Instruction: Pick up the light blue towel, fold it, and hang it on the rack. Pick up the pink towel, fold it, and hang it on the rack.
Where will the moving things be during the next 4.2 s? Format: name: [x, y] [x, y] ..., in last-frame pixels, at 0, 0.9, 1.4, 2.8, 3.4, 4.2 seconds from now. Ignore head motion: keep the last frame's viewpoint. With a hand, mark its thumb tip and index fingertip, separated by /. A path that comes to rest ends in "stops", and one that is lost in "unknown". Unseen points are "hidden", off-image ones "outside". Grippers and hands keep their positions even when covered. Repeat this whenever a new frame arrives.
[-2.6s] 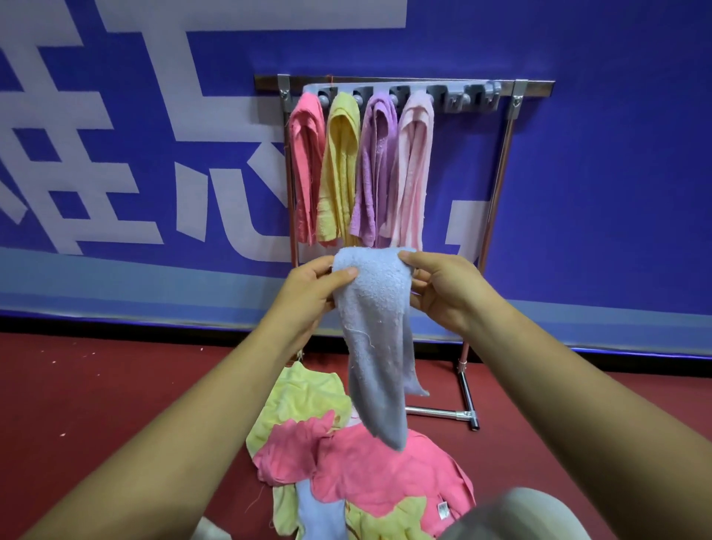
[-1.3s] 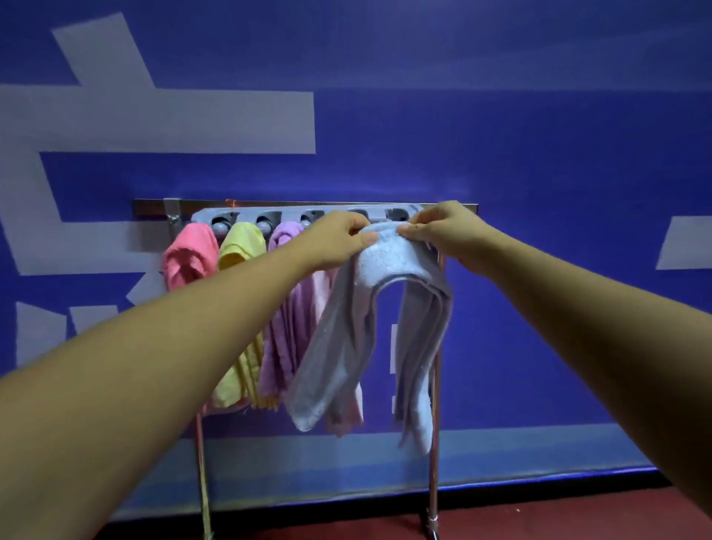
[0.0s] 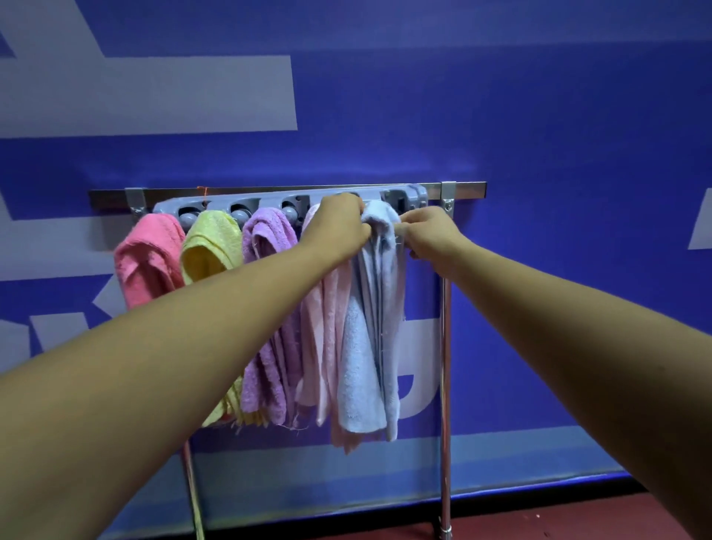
light blue towel: [373, 317] [369, 317] [363, 394] stops
left hand: [359, 228]/[358, 231] [365, 285]/[373, 270] [262, 488]/[271, 482] outside outside outside
right hand: [390, 235]/[393, 235] [399, 255]/[382, 252] [364, 467]/[374, 452] outside outside outside

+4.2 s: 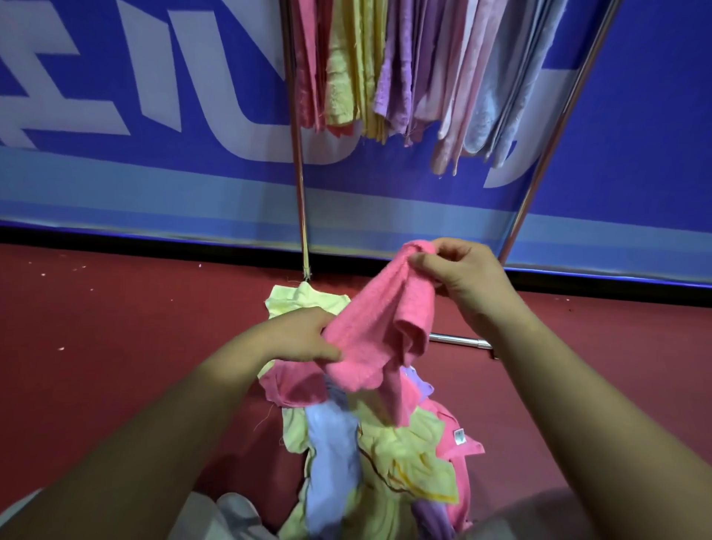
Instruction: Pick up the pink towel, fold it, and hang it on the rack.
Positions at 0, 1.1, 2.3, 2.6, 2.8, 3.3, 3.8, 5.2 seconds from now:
pink towel: [384, 328] [352, 332] [352, 341] [344, 326] [346, 331] [348, 341] [363, 343] [353, 325]
left hand: [338, 356]/[338, 349] [354, 265]/[347, 271] [350, 263]/[351, 262] [300, 236]/[303, 244] [291, 259]/[294, 262] [291, 270]/[286, 276] [334, 291]/[351, 269] [317, 255]/[309, 255]
right hand: [409, 261]/[411, 264] [382, 257]/[395, 283] [372, 300]/[382, 303] [405, 287]/[401, 292] [418, 261]/[416, 269] [437, 271]/[437, 276] [429, 264]/[424, 260] [404, 248]/[415, 262]

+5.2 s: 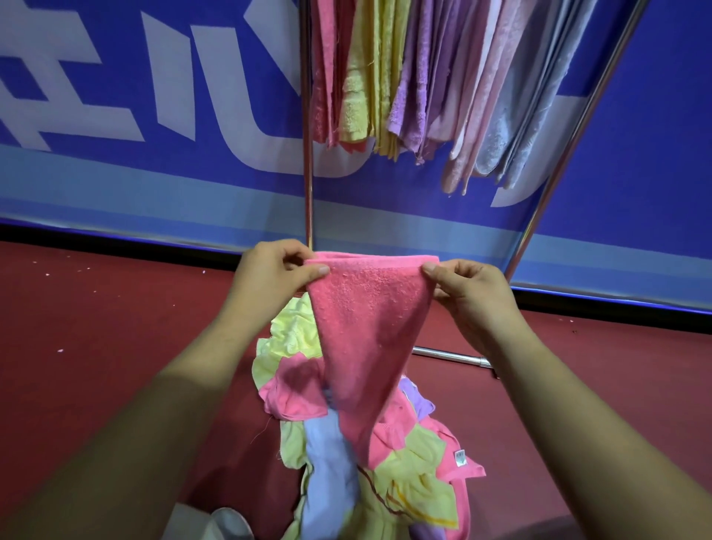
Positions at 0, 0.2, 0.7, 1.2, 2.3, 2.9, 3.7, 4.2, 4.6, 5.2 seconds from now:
pink towel: [367, 345] [361, 339] [374, 305] [405, 236] [483, 301] [439, 286] [460, 284] [461, 272] [448, 276] [460, 262]
left hand: [328, 270]/[320, 269] [328, 257]/[325, 250] [326, 163]/[330, 155] outside outside outside outside outside outside [504, 94]/[515, 63]
right hand: [416, 266]/[426, 281] [418, 268]/[434, 279] [445, 179]/[453, 180] outside outside outside outside outside outside outside

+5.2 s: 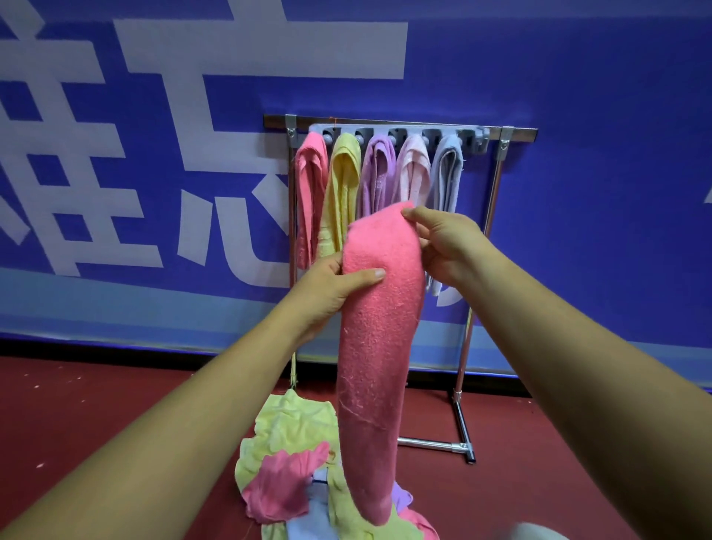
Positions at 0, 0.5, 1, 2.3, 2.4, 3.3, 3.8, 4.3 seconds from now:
pink towel: [376, 351] [358, 366] [372, 337] [394, 365] [392, 366] [364, 380] [392, 378] [386, 378]
left hand: [381, 276]/[384, 264] [361, 251]/[356, 239] [351, 256]/[347, 238] [372, 318]/[376, 315] [376, 316]/[380, 310] [371, 280]/[374, 271] [381, 325]/[385, 320] [390, 307]/[401, 297]
right hand: [398, 215]/[397, 218] [381, 294]/[376, 297] [379, 274]/[384, 275] [400, 258]/[405, 270] [403, 262]/[405, 268] [383, 297]/[381, 298] [408, 278]/[405, 279] [432, 314]/[432, 321]

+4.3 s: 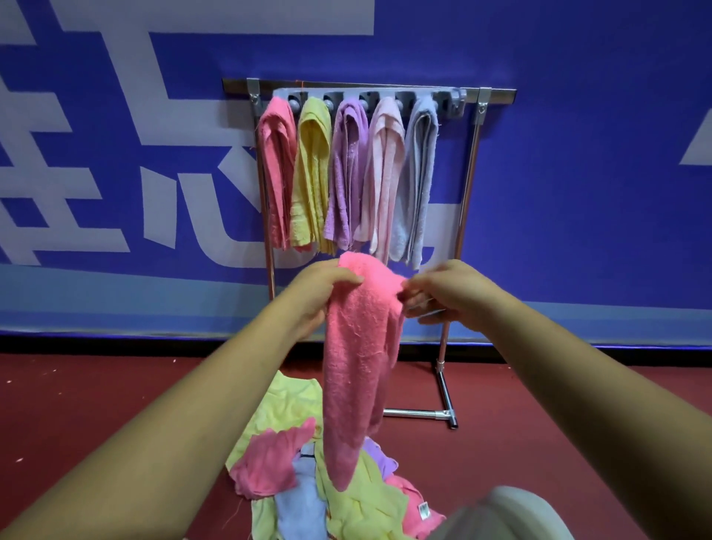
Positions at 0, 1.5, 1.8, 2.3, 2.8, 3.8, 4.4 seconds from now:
pink towel: [358, 356] [460, 169] [457, 152] [452, 172] [452, 184] [436, 219] [436, 219]
left hand: [361, 283]/[372, 272] [470, 115]/[463, 119] [450, 92]/[450, 90] [443, 103]/[444, 104] [459, 117]/[466, 107] [435, 175]/[431, 176] [312, 329]/[308, 329]
right hand: [405, 288]/[405, 296] [495, 99]/[483, 111] [474, 86]/[479, 93] [464, 106]/[472, 109] [464, 120]/[462, 120] [465, 175]/[467, 177] [366, 333]/[377, 330]

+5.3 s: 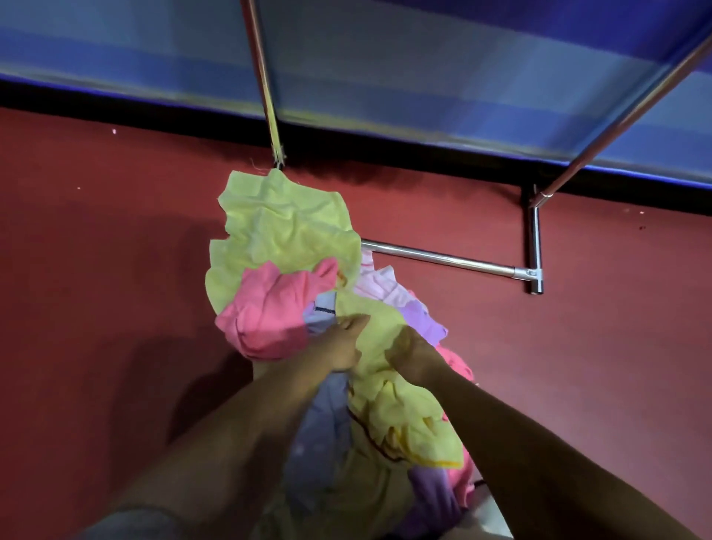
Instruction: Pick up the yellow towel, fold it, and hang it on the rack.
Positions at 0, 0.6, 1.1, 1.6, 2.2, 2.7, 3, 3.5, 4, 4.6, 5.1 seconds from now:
yellow towel with stripes: [395, 390] [410, 385] outside outside hidden hidden hidden hidden hidden hidden hidden
left hand: [353, 349]/[360, 314] [394, 299]/[375, 309] [436, 404]/[418, 289] [346, 410]/[306, 418] [377, 448]/[458, 349] [380, 409]/[328, 410] [373, 411]/[307, 463] [133, 213]/[120, 289] unknown
right hand: [395, 337]/[400, 333] [431, 324]/[450, 326] [536, 356]/[555, 419] [515, 427]/[542, 454] [410, 430]/[388, 418] outside/[356, 484] [480, 401]/[463, 466] [513, 383]/[492, 404] [468, 444]/[474, 451] [452, 495]/[475, 518] [412, 539]/[442, 510]

